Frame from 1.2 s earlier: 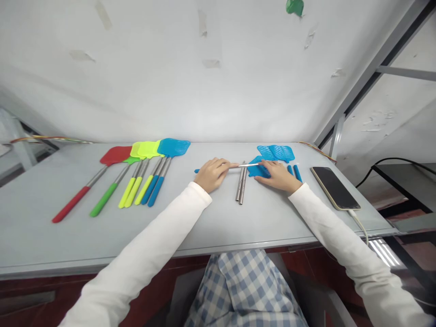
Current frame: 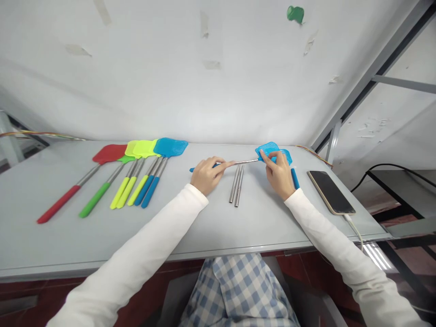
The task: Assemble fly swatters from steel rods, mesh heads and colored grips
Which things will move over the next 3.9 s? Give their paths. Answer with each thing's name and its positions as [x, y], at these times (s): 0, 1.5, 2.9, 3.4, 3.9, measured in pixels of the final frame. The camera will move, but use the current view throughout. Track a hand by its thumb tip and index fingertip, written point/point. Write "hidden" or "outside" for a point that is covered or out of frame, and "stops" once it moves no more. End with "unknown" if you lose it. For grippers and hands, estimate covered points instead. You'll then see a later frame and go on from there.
steel rod with blue grip: [224, 164] [219, 174] stops
blue mesh swatter head: [268, 152] [262, 168] [262, 175] [263, 160] [263, 161]
left hand: [223, 167]/[234, 163] [228, 175]/[231, 169] stops
right hand: [271, 163]/[257, 150] [260, 174]/[247, 167] [254, 184]/[261, 167] [269, 170]/[259, 156] [268, 171]/[254, 156]

